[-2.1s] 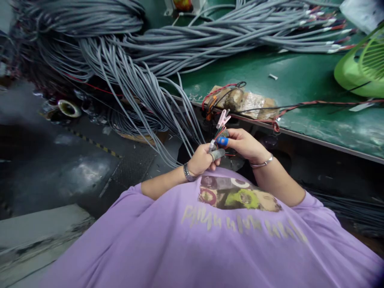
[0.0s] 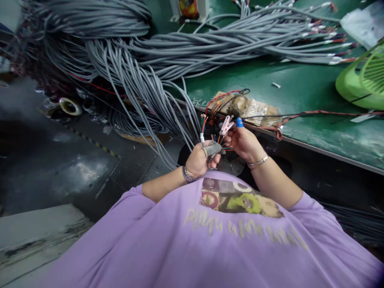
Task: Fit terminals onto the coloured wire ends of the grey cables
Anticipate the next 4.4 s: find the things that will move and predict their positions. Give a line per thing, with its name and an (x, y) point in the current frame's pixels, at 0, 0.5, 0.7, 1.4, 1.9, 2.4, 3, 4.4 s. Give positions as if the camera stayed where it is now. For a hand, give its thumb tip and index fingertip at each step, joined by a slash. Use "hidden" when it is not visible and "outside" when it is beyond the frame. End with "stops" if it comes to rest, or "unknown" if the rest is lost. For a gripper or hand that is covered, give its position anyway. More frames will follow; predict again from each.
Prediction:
grey cable with white sleeve and coloured wires: (205, 142) (207, 139) (207, 139) (204, 139) (203, 139) (206, 139) (200, 141) (211, 147)
left hand: (222, 145)/(216, 151) (223, 142)/(218, 147) (224, 142)/(219, 148) (221, 140)/(216, 147) (221, 139)/(216, 146) (222, 140)/(216, 147) (218, 139)/(214, 145) (227, 151)/(219, 158)
right hand: (237, 116)/(226, 131) (238, 113)/(220, 124) (239, 112)/(222, 123) (233, 115)/(225, 127) (234, 119)/(228, 130) (239, 110)/(224, 122) (234, 115)/(225, 126) (221, 143)/(221, 145)

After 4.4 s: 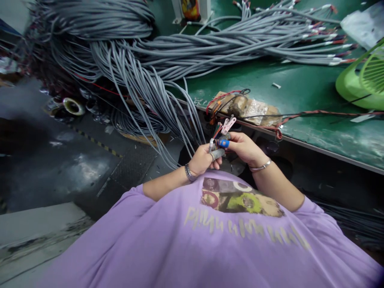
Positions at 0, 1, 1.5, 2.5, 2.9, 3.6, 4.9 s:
grey cable with white sleeve and coloured wires: (212, 146) (202, 142) (201, 143) (206, 145) (205, 145) (200, 144) (201, 136)
left hand: (227, 150)/(219, 157) (220, 141)/(214, 150) (217, 141)/(213, 150) (222, 145)/(216, 154) (221, 144)/(215, 153) (217, 141)/(213, 148) (220, 136)/(215, 144)
right hand: (221, 141)/(221, 144) (219, 141)/(224, 144) (224, 140)/(224, 143) (215, 142)/(218, 143) (216, 139)/(220, 142) (217, 141)/(221, 144) (236, 110)/(221, 126)

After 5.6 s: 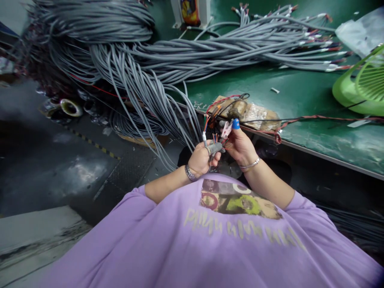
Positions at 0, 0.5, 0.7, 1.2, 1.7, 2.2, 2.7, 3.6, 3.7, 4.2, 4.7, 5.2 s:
grey cable with white sleeve and coloured wires: (206, 141) (203, 144) (203, 143) (206, 142) (202, 145) (210, 148) (204, 146) (209, 143) (208, 144) (205, 142) (209, 142) (201, 143)
left hand: (224, 143)/(217, 149) (222, 144)/(216, 152) (221, 141)/(216, 149) (223, 142)/(217, 149) (219, 144)/(214, 152) (225, 152)/(218, 157) (221, 145)/(216, 154) (226, 143)/(219, 150) (225, 144)/(218, 151) (222, 141)/(217, 150) (225, 142)/(219, 148) (219, 141)/(213, 148)
right hand: (236, 115)/(225, 125) (232, 119)/(224, 130) (235, 118)/(225, 130) (237, 114)/(224, 126) (237, 126)/(223, 139) (218, 145)/(219, 146) (231, 129)/(224, 138) (241, 116)/(223, 127) (244, 116)/(223, 129) (235, 116)/(224, 128) stops

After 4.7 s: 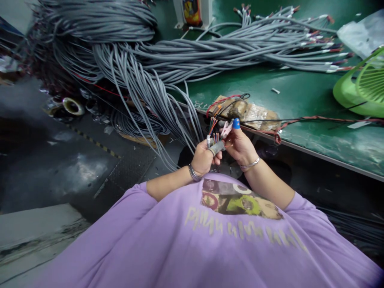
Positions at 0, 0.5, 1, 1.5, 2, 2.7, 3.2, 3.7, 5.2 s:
grey cable with white sleeve and coloured wires: (209, 142) (201, 142) (208, 141) (207, 141) (198, 141) (208, 139) (202, 140) (196, 144) hidden
left hand: (225, 141)/(219, 148) (218, 140)/(213, 147) (222, 139)/(216, 145) (221, 139)/(216, 146) (216, 136)/(209, 142) (223, 139)/(215, 142) (219, 139)/(212, 143) (206, 136)/(217, 147) (221, 159)/(215, 157)
right hand: (236, 115)/(225, 126) (234, 117)/(225, 129) (233, 117)/(225, 125) (237, 116)/(226, 126) (236, 122)/(226, 135) (234, 116)/(226, 128) (241, 119)/(228, 133) (242, 136)/(236, 138) (213, 151)/(220, 151)

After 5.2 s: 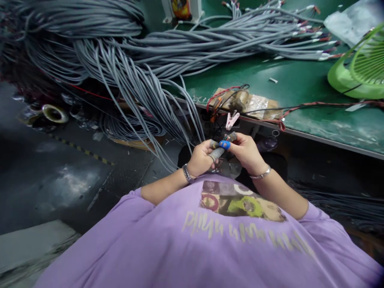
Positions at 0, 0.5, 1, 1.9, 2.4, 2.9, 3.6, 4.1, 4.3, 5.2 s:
grey cable with coloured wires: (215, 149) (210, 147) (208, 144) (217, 145) (219, 141) (224, 139) (223, 141) stops
left hand: (227, 152)/(219, 152) (223, 151)/(217, 151) (214, 138)/(209, 144) (224, 145)/(216, 150) (224, 138)/(216, 144) (231, 137)/(222, 141) (230, 139)/(220, 145) (228, 135)/(220, 140) (228, 136)/(219, 141) (227, 135)/(218, 143)
right hand: (218, 144)/(224, 145) (213, 143)/(217, 142) (214, 148)/(219, 148) (219, 139)/(221, 141) (243, 111)/(233, 127) (239, 102)/(225, 118) (239, 107)/(227, 120) (240, 104)/(225, 120) (240, 104)/(226, 117) (238, 107)/(227, 120)

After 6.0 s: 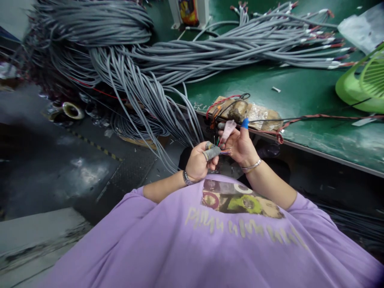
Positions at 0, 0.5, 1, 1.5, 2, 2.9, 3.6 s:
left hand: (221, 147)/(213, 153) (220, 142)/(214, 147) (218, 145)/(210, 150) (220, 146)/(213, 151) (224, 148)/(219, 156) (224, 141)/(219, 147) (225, 148)/(219, 154)
right hand: (242, 114)/(224, 126) (235, 117)/(226, 126) (242, 118)/(225, 130) (221, 145)/(221, 145) (218, 143)/(223, 147) (235, 123)/(226, 136) (246, 120)/(227, 135)

